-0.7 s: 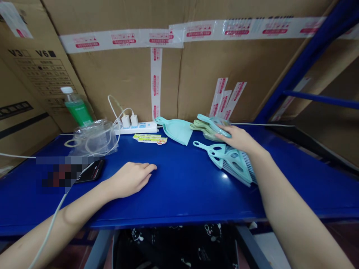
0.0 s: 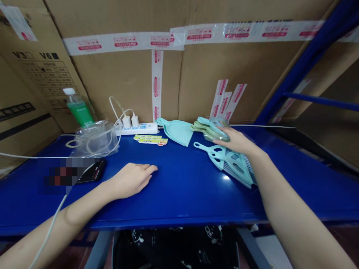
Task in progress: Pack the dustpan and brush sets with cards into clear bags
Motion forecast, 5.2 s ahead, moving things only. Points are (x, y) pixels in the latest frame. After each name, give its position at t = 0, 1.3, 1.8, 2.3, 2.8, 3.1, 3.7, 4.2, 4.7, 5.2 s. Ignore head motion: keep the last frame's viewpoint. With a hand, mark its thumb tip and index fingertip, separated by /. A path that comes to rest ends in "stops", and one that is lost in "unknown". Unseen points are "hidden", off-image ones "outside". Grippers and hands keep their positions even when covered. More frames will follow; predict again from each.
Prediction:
left hand: (150, 176)/(154, 173) (148, 168)/(153, 168) (150, 163)/(156, 159) (162, 154)/(164, 148) (161, 155)/(162, 147) (161, 155)/(163, 148) (162, 155)/(164, 148) (161, 155)/(161, 152) (169, 148)/(176, 141) (178, 140)/(178, 142)
right hand: (211, 141)/(210, 129) (183, 156)/(177, 148) (189, 153)/(181, 142) (198, 152)/(191, 144) (201, 148)/(191, 143) (201, 147)/(191, 143) (186, 148)/(180, 145) (199, 149)/(196, 142) (209, 153)/(207, 152) (197, 140)/(192, 136)

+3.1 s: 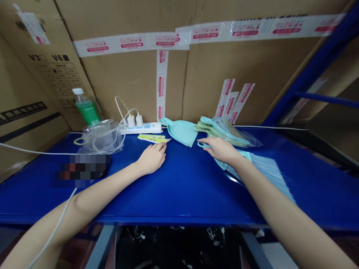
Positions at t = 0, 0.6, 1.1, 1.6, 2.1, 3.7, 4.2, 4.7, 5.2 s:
light blue dustpan: (182, 132) (182, 132) (182, 132) (182, 132) (185, 131) (172, 169) (173, 177) (172, 178) (181, 179)
light blue hand brush: (236, 162) (236, 162) (236, 162) (229, 160) (230, 159) (217, 157) (186, 174) (170, 169) (176, 170)
light blue hand brush: (254, 164) (254, 164) (254, 164) (254, 164) (254, 164) (254, 164) (254, 164) (254, 164) (213, 160)
left hand: (164, 154)/(166, 147) (165, 154)/(167, 147) (164, 154)/(164, 151) (172, 147)/(179, 141) (181, 139)/(182, 142) (182, 200)/(189, 196) (186, 205)/(193, 205) (185, 205)/(188, 204) (161, 164)/(164, 164)
right hand: (205, 147)/(194, 143) (189, 148)/(183, 144) (202, 149)/(200, 143) (212, 154)/(211, 153) (201, 140)/(196, 136) (197, 150)/(189, 145) (162, 160)/(152, 152) (155, 163)/(149, 155) (198, 148)/(201, 147)

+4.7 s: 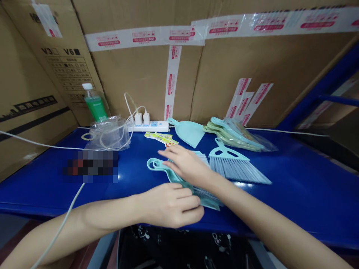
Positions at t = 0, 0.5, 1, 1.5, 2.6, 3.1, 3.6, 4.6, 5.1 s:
light blue dustpan: (182, 179) (191, 181) (188, 182) (190, 183) (192, 186) stops
light blue hand brush: (191, 172) (191, 172) (189, 175) (190, 175) (190, 179) stops
light blue hand brush: (231, 159) (225, 163) (234, 163) (236, 162) (239, 156) stops
left hand: (196, 209)/(198, 208) (170, 164)/(173, 164) (167, 160)/(172, 161) (169, 163)/(173, 160) (171, 165)/(175, 165) (173, 167)/(175, 165) (172, 168)/(174, 165) (171, 170)/(172, 166) (171, 171)/(170, 173)
right hand: (163, 162)/(157, 154) (208, 149)/(210, 148) (220, 161)/(209, 153) (200, 154)/(200, 149) (179, 188)/(171, 152) (179, 188)/(171, 153) (178, 188)/(170, 154) (178, 183)/(166, 152) (176, 152)/(172, 151)

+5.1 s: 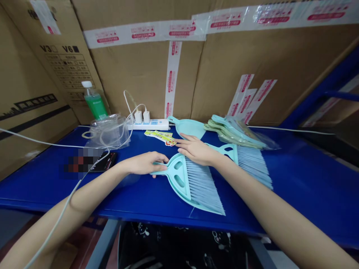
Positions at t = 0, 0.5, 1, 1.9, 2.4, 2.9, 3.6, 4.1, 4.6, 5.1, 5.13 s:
light blue dustpan: (190, 185) (189, 184) (187, 183) (183, 178) stops
light blue hand brush: (188, 178) (188, 177) (186, 176) (180, 171) stops
yellow-green product card: (167, 138) (176, 139) (181, 147) (189, 165) (194, 173) (194, 175) (194, 173) (193, 175) stops
left hand: (170, 170)/(170, 171) (169, 169)/(169, 171) (167, 168)/(168, 170) (162, 164)/(163, 165) (161, 164)/(163, 166) (161, 164)/(163, 166) (161, 164)/(164, 165) (161, 163)/(167, 161) (163, 159)/(165, 164) stops
right hand: (176, 151)/(172, 149) (184, 146)/(179, 150) (187, 154)/(182, 156) (192, 181)/(186, 183) (191, 180)/(189, 164) (194, 196)/(184, 154) (197, 184)/(182, 151) (186, 177)/(175, 148) (178, 152)/(171, 151) (181, 147)/(177, 153) (182, 147)/(177, 152)

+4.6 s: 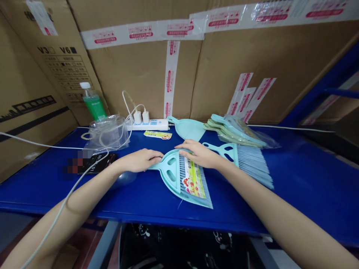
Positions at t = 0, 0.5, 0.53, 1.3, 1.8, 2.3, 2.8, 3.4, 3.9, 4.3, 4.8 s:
light blue dustpan: (182, 180) (183, 180) (183, 180) (183, 179) (183, 179) (183, 179) (183, 179) (182, 180) (189, 177) (194, 174) (196, 171)
light blue hand brush: (179, 173) (181, 173) (181, 173) (181, 172) (181, 173) (181, 173) (181, 173) (181, 174) (187, 171) (193, 168) (195, 165)
yellow-green product card: (194, 177) (195, 177) (195, 177) (195, 175) (195, 175) (195, 175) (195, 175) (194, 176) (202, 175) (208, 171) (210, 169)
clear plastic bag: (108, 132) (108, 132) (108, 132) (108, 132) (108, 132) (108, 132) (108, 132) (109, 135) (124, 144) (131, 148) (134, 161)
left hand: (163, 160)/(164, 165) (164, 160)/(166, 165) (164, 160)/(166, 165) (158, 146)/(163, 148) (154, 146)/(159, 149) (154, 149)/(158, 147) (145, 145)/(148, 145) (131, 144)/(136, 141) (145, 161)/(149, 161) (151, 175)/(155, 166) (147, 152)/(143, 146)
right hand: (177, 152)/(171, 151) (181, 148)/(177, 153) (181, 147)/(177, 153) (191, 142)/(184, 145) (183, 148)/(182, 152) (188, 139)/(181, 146) (184, 149)/(186, 155) (184, 149)/(187, 154) (188, 148)/(189, 152) (192, 143)/(191, 151) (196, 142)/(194, 150)

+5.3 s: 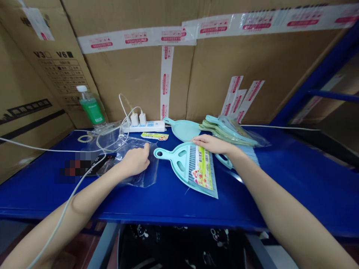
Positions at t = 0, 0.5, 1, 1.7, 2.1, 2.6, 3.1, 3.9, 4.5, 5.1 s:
light blue dustpan: (189, 170) (194, 169) (195, 172) (183, 176) (182, 175) (176, 180) (184, 176) (180, 179) (175, 182) (174, 182)
light blue hand brush: (188, 164) (193, 163) (194, 166) (183, 169) (182, 167) (177, 172) (184, 169) (180, 171) (176, 174) (175, 174)
yellow-green product card: (203, 167) (207, 167) (209, 169) (199, 173) (197, 172) (192, 178) (199, 173) (195, 176) (191, 179) (189, 180)
clear plastic bag: (133, 164) (141, 170) (141, 170) (142, 170) (143, 168) (146, 170) (147, 171) (150, 173) stops
left hand: (144, 158)/(146, 152) (154, 164)/(155, 161) (152, 160)/(158, 150) (155, 159)/(162, 149) (156, 157)/(162, 147) (157, 156)/(163, 145) unknown
right hand: (189, 144)/(191, 150) (192, 142)/(195, 148) (192, 145)/(196, 152) (186, 146)/(186, 154) (187, 146)/(188, 154) (183, 150)/(184, 158) (186, 149)/(188, 156) (184, 150)/(185, 157) (183, 150)/(182, 152) (180, 151)/(186, 158)

